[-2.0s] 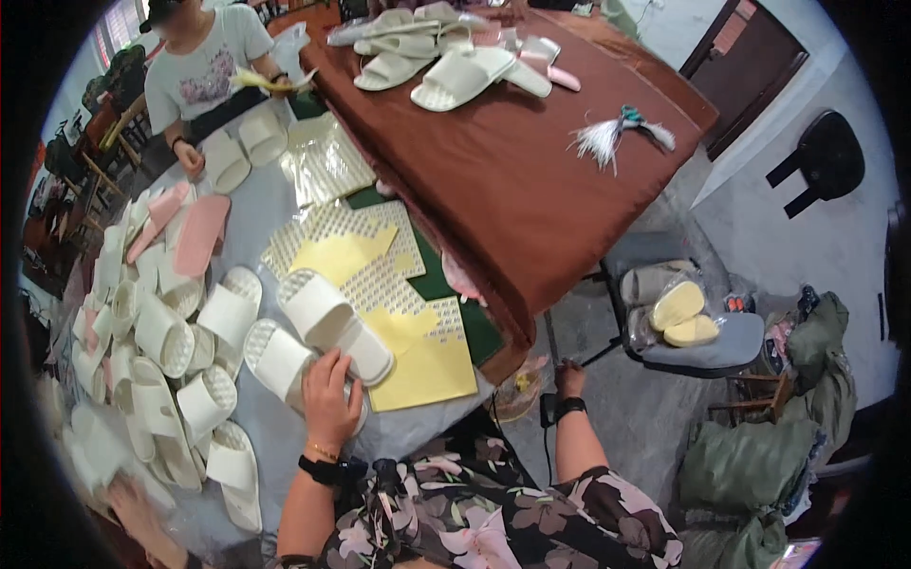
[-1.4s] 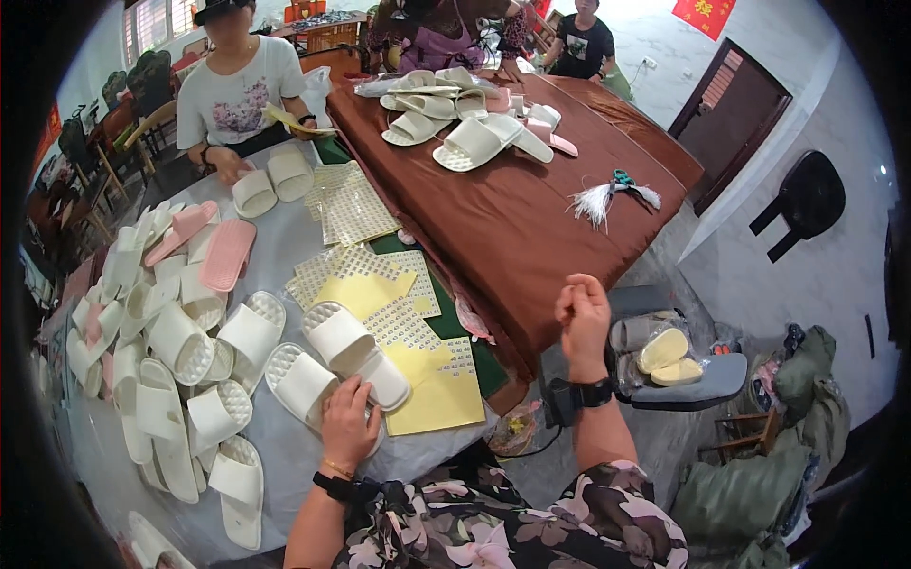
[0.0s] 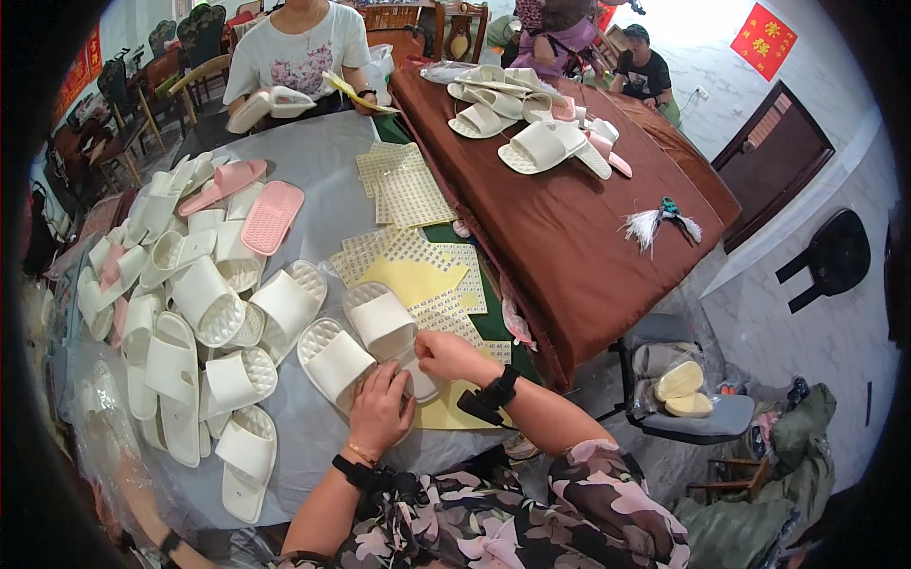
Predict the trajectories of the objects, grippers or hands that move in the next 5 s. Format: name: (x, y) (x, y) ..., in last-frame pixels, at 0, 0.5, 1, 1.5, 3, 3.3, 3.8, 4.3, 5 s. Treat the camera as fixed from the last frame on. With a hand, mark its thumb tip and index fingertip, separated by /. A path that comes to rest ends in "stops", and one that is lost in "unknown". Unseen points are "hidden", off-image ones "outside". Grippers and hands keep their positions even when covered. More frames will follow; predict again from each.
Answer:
right hand: (423, 362)/(423, 353) (423, 364)/(422, 353) (423, 364)/(423, 353) (421, 364)/(422, 351) (453, 272)/(451, 267) (453, 272)/(452, 266) (459, 273)/(460, 269) (427, 355)/(424, 352) (424, 359)/(418, 359)

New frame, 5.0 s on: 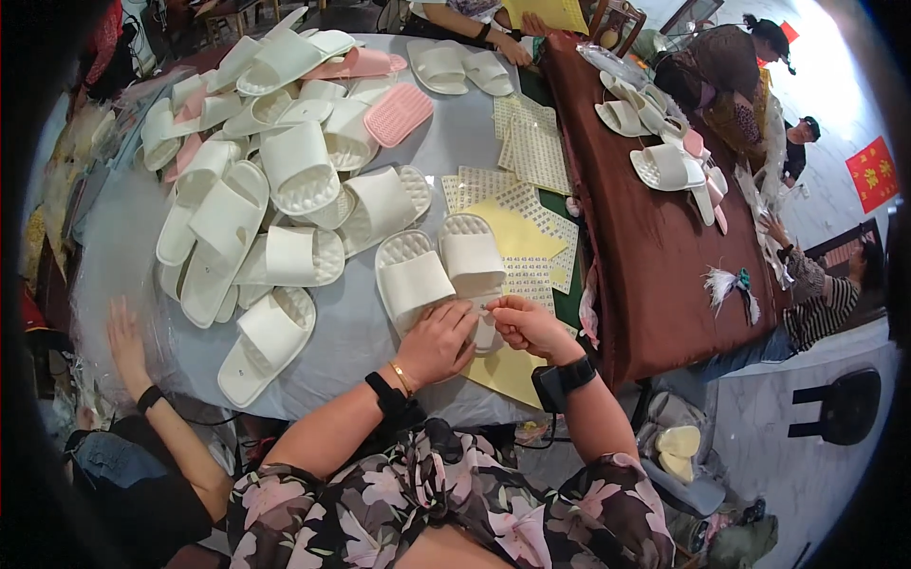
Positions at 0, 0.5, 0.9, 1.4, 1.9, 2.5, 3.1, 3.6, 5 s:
white slide slipper: (419, 289) (419, 289) (419, 289) (419, 289) (419, 289) (417, 292) (420, 284) (224, 160) hidden
white slide slipper: (474, 273) (474, 273) (474, 273) (474, 273) (474, 273) (477, 281) (479, 287) (301, 131) hidden
left hand: (471, 346)/(475, 316) (472, 347)/(477, 312) (470, 346)/(475, 313) (471, 346)/(476, 314) (463, 349)/(467, 319) (467, 337)/(458, 293) (487, 327)/(454, 286) (318, 168)/(270, 138) (523, 497)/(512, 493)
right hand: (495, 312)/(487, 310) (487, 318)/(487, 312) (486, 305)/(494, 297) (485, 300)/(494, 292) (486, 296)/(490, 295) (491, 293)/(493, 286) (502, 292)/(499, 286) (506, 289)/(503, 287) (449, 415)/(440, 395)

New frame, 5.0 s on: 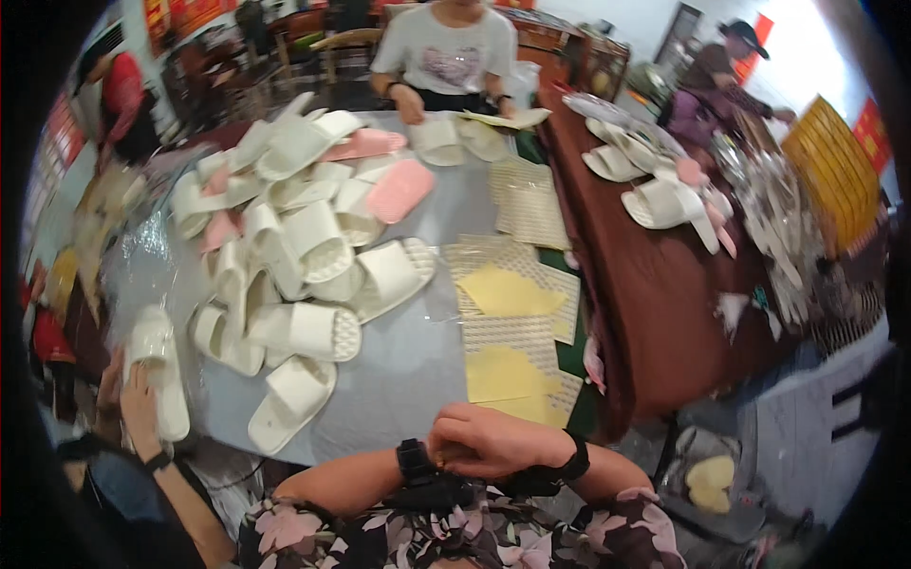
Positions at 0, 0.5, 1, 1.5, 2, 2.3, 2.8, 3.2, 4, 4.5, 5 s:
white slide slipper: (662, 203) (662, 203) (663, 207) (653, 219) (704, 161) (715, 262) (410, 388) (398, 376) (406, 384) (403, 375) (403, 375)
white slide slipper: (703, 226) (703, 226) (703, 226) (703, 226) (650, 179) (607, 310) (454, 400) (460, 376) (472, 366) stops
left hand: (541, 545)/(531, 543) (490, 483)/(482, 481) (437, 419)/(439, 431) (433, 424)/(437, 433) (437, 429)/(443, 431) (452, 425)/(452, 393) (369, 381)/(381, 363) (378, 393)/(358, 363) (418, 411)/(407, 378) (487, 432)/(485, 388) (477, 423)/(483, 401)
right hand: (451, 465)/(443, 447) (478, 455)/(475, 441) (664, 222)/(680, 206) (647, 220)/(661, 216) (716, 164)/(708, 165) (759, 260)/(739, 255) (461, 397)/(456, 386) (472, 379)/(488, 362) (508, 359)/(510, 348) (502, 416)/(501, 408) (544, 388)/(543, 378)

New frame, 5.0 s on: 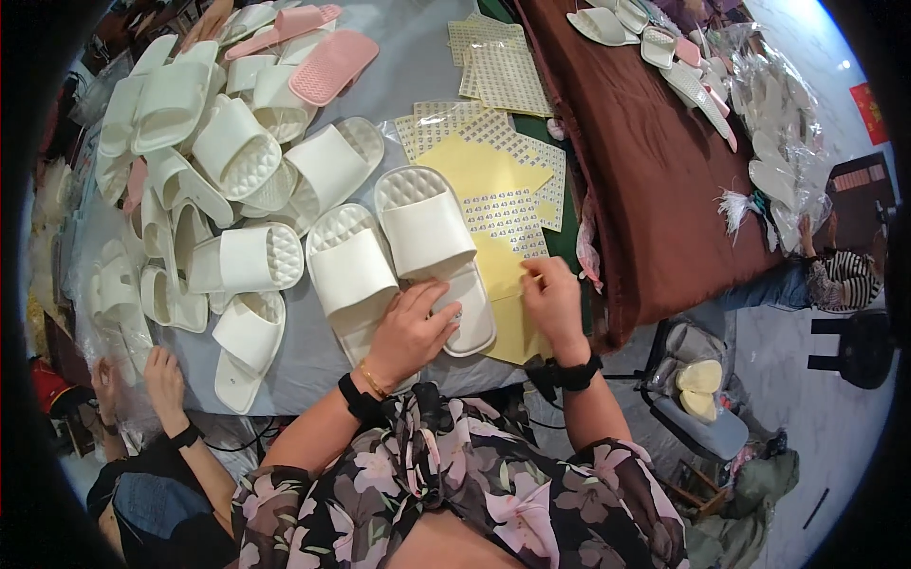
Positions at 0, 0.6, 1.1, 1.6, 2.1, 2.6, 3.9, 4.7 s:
right hand: (529, 278)/(527, 266) (540, 268)/(542, 263) (541, 268)/(544, 263) (542, 269)/(545, 262) (542, 272)/(544, 262) (542, 273)/(546, 262) (469, 325)/(471, 312) (479, 310)/(482, 286)

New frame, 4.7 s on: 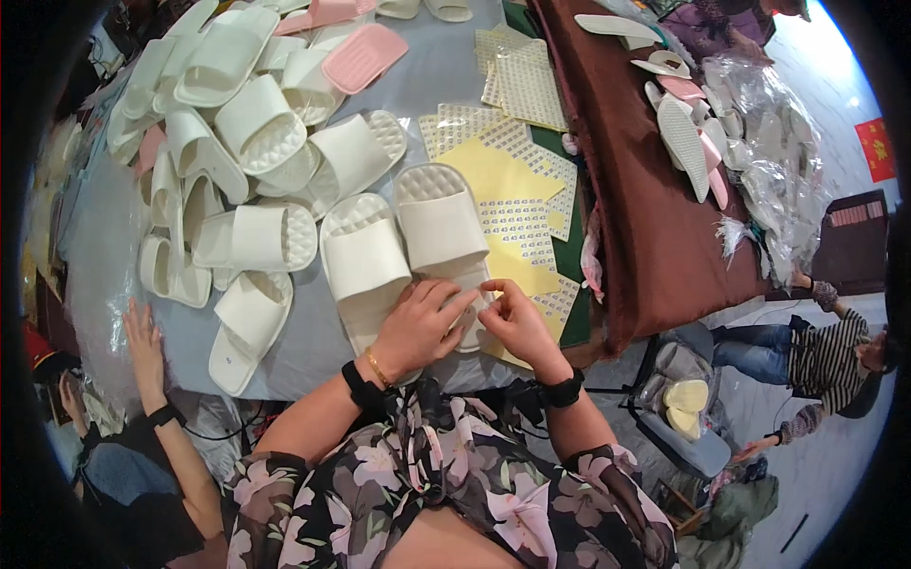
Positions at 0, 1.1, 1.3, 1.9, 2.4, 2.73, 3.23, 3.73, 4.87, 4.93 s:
white slide slipper: (367, 276) (367, 276) (367, 276) (373, 277) (295, 242) (146, 162) (137, 229) hidden hidden hidden
white slide slipper: (446, 250) (446, 250) (446, 250) (448, 253) (384, 224) (194, 105) (165, 152) hidden hidden hidden
left hand: (457, 328)/(475, 299) (443, 328)/(438, 299) (448, 323)/(435, 285) (459, 296)/(421, 280) (386, 260)/(346, 254) (189, 113)/(172, 119) (202, 140)/(177, 142) (450, 325)/(460, 285) (459, 340)/(462, 304) (463, 344)/(469, 309)
right hand: (479, 314)/(483, 291) (496, 284)/(493, 275) (496, 283)/(493, 276) (499, 280)/(495, 274) (504, 276)/(502, 270) (504, 277)/(502, 270) (502, 279)/(499, 273) (496, 281)/(491, 274) (681, 163)/(688, 161) (688, 163)/(691, 169)

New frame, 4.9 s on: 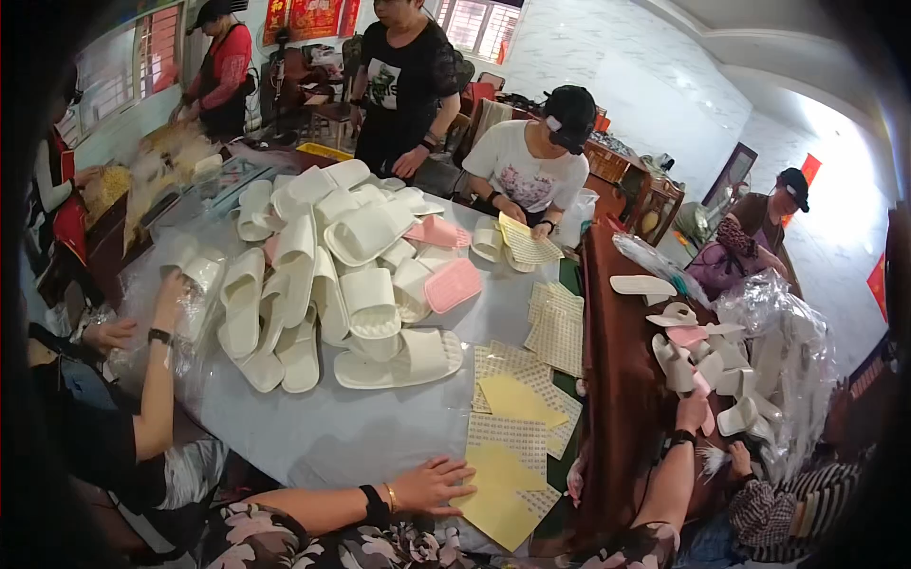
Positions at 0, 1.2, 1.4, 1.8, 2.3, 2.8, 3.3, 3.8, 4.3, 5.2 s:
white slide slipper: (673, 364) (487, 420) (477, 410) (471, 406) (468, 424) (480, 447) stops
white slide slipper: hidden (433, 438) (430, 438) (409, 418) (418, 454) (417, 442) (426, 445) (422, 436) stops
left hand: (457, 510)/(471, 487) (419, 467)/(414, 407) (429, 476)/(405, 401) (433, 467)/(425, 420) (423, 457)/(396, 401) (407, 440)/(386, 402) (423, 464)/(420, 430) (457, 496)/(475, 476) stops
right hand: (685, 390)/(688, 394) (516, 434)/(502, 429) (507, 426)/(494, 417) (509, 427)/(494, 412) (496, 433)/(484, 423) (492, 462)/(507, 441) (505, 467)/(515, 442) (560, 453)/(566, 441) (565, 454)/(567, 446) (552, 447)/(554, 444)

